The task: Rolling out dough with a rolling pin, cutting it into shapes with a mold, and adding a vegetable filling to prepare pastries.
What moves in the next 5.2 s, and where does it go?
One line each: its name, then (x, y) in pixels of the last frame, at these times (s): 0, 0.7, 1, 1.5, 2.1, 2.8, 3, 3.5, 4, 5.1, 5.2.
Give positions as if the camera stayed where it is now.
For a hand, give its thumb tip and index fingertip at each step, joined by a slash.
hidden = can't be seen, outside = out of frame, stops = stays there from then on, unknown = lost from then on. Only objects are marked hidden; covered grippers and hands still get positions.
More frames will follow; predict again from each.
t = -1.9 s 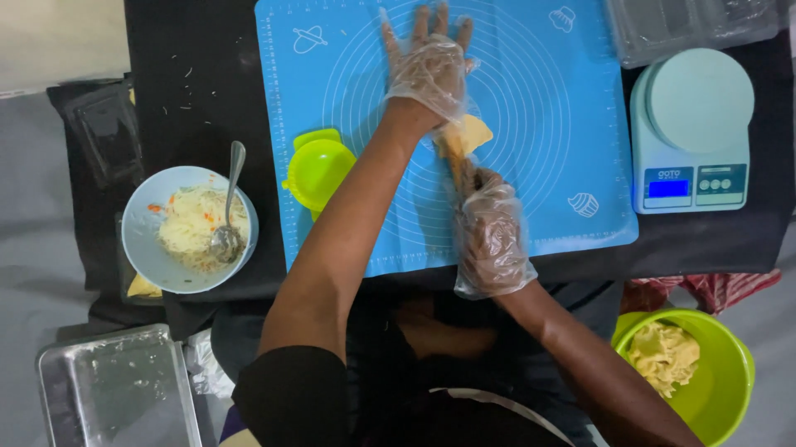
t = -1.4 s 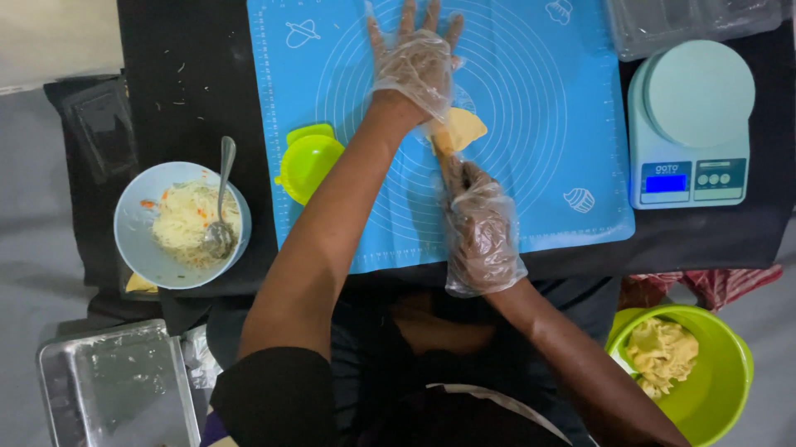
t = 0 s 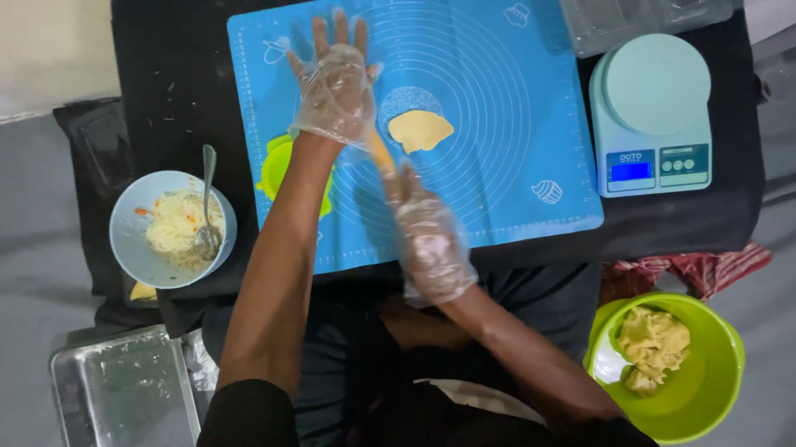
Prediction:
wooden rolling pin: (387, 166) (412, 162) (406, 162) (438, 151) (449, 116) (449, 135) (449, 138) (451, 143) (453, 150) (434, 145) (435, 144)
left hand: (380, 63)/(361, 14) (422, 59)/(399, 15) (411, 57)/(384, 11) (409, 69)/(389, 4) (408, 89)/(387, 43) (401, 110)/(382, 67) (402, 114)/(381, 71) (401, 126)/(385, 84) (404, 140)/(389, 97) (399, 131)/(379, 95) (401, 118)/(378, 82)
right hand: (413, 196)/(397, 167) (426, 205)/(412, 167) (418, 209)/(404, 171) (462, 167)/(454, 173) (454, 121)/(438, 93) (471, 142)/(441, 122) (474, 149)/(443, 128) (473, 167)/(446, 142) (476, 182)/(450, 154) (450, 146)/(463, 133) (441, 142)/(451, 117)

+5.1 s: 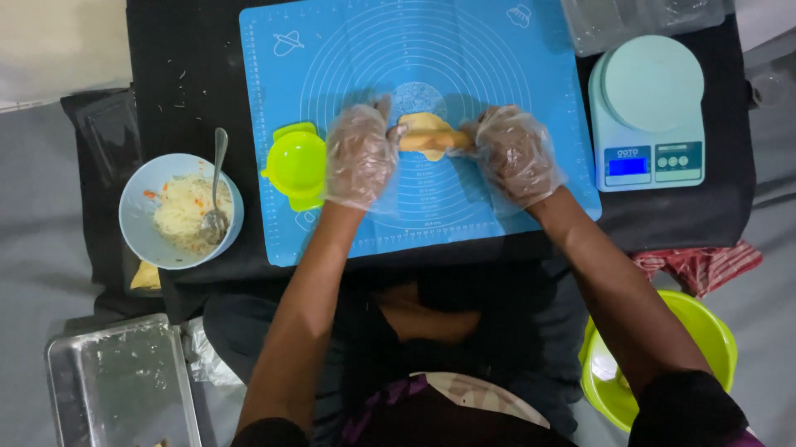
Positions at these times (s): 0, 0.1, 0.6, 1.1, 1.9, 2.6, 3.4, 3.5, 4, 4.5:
wooden rolling pin: (440, 140) (441, 140) (445, 121) (446, 107) (445, 76) (453, 131) (437, 140) (438, 138) (462, 129) (456, 143)
left hand: (407, 125)/(388, 89) (409, 114)/(387, 78) (402, 79)/(377, 39) (398, 47)/(372, 9) (407, 29)/outside (458, 53)/(457, 13) (446, 62)/(444, 18) (449, 61)/(448, 25) (495, 34)/outside (523, 35)/outside
right hand: (456, 141)/(469, 129) (447, 137)/(458, 113) (461, 86)/(457, 46) (465, 75)/(459, 40) (467, 92)/(464, 83) (464, 122)/(481, 143) (485, 179)/(464, 174) (488, 174)/(468, 171) (504, 144)/(513, 135) (514, 174)/(482, 144)

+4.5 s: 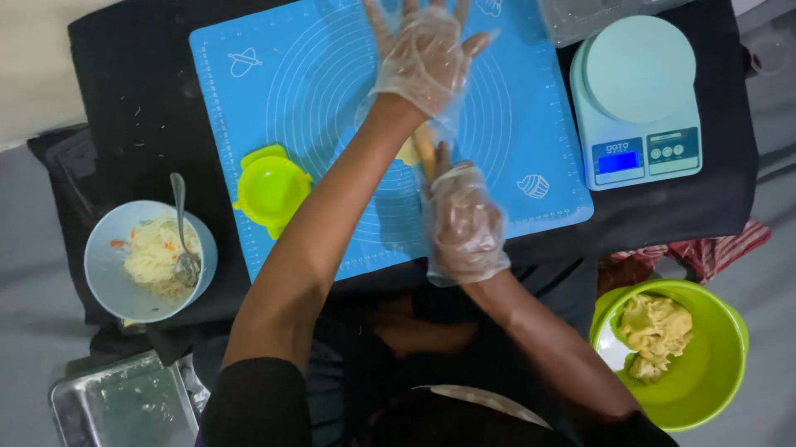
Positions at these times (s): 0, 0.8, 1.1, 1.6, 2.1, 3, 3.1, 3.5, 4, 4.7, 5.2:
wooden rolling pin: (429, 156) (400, 156) (390, 159) (394, 165) (395, 164) (399, 170) (411, 164) (379, 175) (418, 146) (427, 140) (425, 153)
left hand: (491, 31)/outside (426, 58)/outside (404, 60)/(382, 6) (412, 52)/outside (419, 60)/(384, 10) (413, 58)/outside (442, 50)/outside (394, 74)/(349, 26) (377, 72)/(344, 14) (371, 102)/(344, 56) (368, 120)/(340, 77)
right hand: (492, 188)/(453, 160) (441, 180)/(427, 210) (428, 181)/(420, 217) (431, 188)/(439, 240) (416, 178)/(435, 229) (402, 176)/(405, 195) (400, 179)/(405, 194) (380, 194)/(388, 178) (420, 144)/(431, 140) (417, 138)/(411, 91) (417, 154)/(410, 113)

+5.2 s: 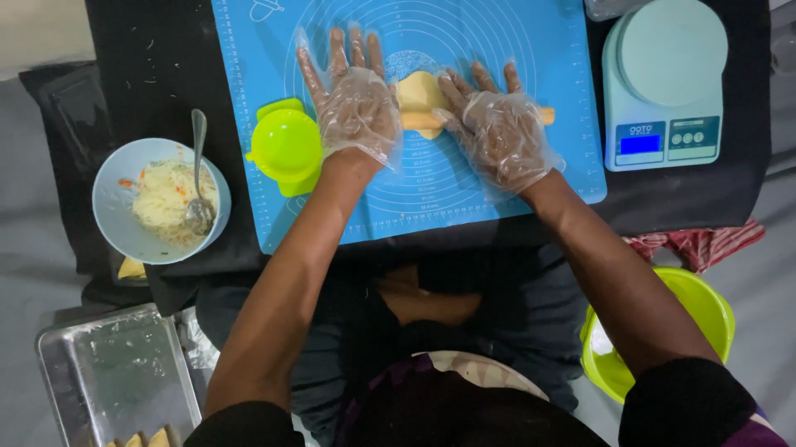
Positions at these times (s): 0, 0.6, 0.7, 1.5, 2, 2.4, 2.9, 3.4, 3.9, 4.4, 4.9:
wooden rolling pin: (449, 119) (454, 138) (464, 126) (448, 136) (448, 149) (450, 126) (430, 152) (449, 134) (466, 110) (489, 82) (480, 112)
left hand: (394, 81)/(369, 34) (401, 101)/(376, 46) (419, 56)/outside (410, 65)/(391, 11) (411, 81)/(380, 25) (436, 42)/outside (392, 80)/(372, 28) (420, 52)/(406, 3) (446, 17)/outside outside (460, 22)/outside
right hand: (444, 119)/(439, 76) (454, 127)/(460, 121) (469, 112)/(462, 140) (460, 138)/(469, 171) (462, 146)/(474, 175) (456, 133)/(472, 146) (445, 180)/(447, 147) (463, 154)/(474, 133) (473, 132)/(487, 109) (483, 120)/(499, 86) (458, 125)/(469, 97)

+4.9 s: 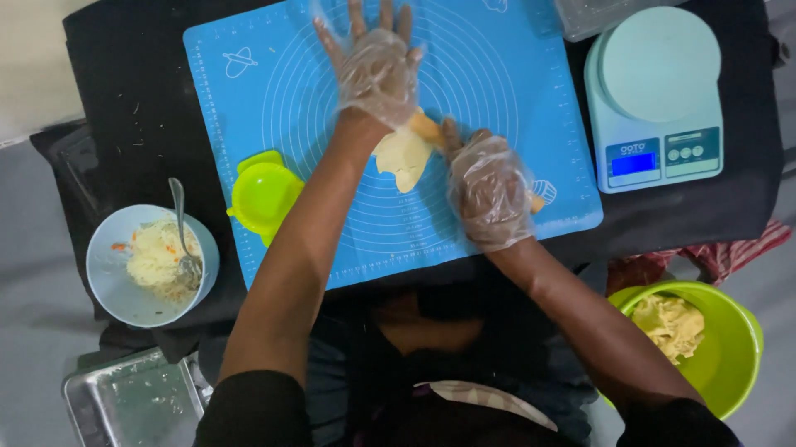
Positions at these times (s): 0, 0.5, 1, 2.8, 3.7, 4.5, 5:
wooden rolling pin: (453, 144) (455, 96) (455, 154) (517, 99) (517, 99) (517, 99) (526, 95)
flattened piece of dough: (403, 150) (403, 150) (403, 150) (397, 139) (399, 143) (365, 85) (392, 130)
left hand: (426, 52)/outside outside (427, 58)/(407, 3) (351, 157)/(347, 150) (374, 134)/(378, 104) (335, 87)/(319, 126) (245, 123)/(298, 123)
right hand: (435, 156)/(442, 127) (456, 110)/(463, 84) (429, 150)/(434, 132) (395, 75)/(395, 78) (397, 110)/(394, 111) (389, 85)/(377, 78) (503, 102)/(530, 93)

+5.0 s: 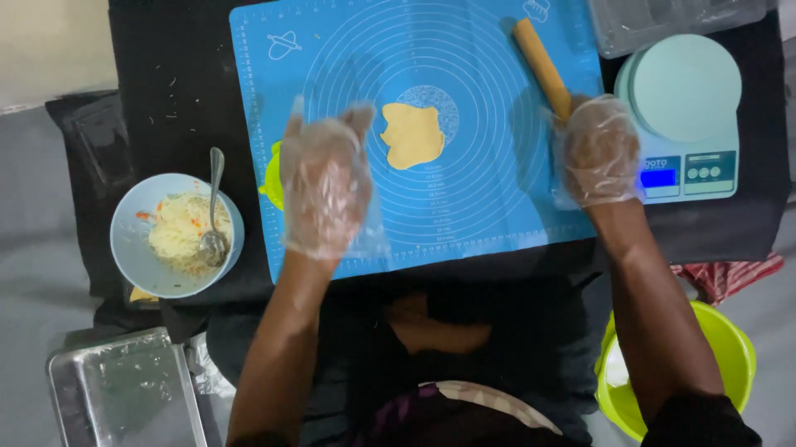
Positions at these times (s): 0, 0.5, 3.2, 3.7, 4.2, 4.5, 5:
wooden rolling pin: (566, 109) (419, 165) (536, 169) (532, 166) (546, 179) (517, 169) (516, 157)
left hand: (302, 108)/(360, 111) (442, 85)/(443, 38) (347, 159)/(372, 133) (330, 151)/(357, 124) (405, 154)/(428, 122) (411, 165)/(439, 134) (446, 185)/(457, 143)
right hand: (542, 113)/(568, 108) (428, 189)/(436, 198) (518, 165)/(525, 154) (507, 180)/(514, 160) (510, 180)/(521, 145) (490, 168)/(504, 125) (438, 123)/(447, 77)

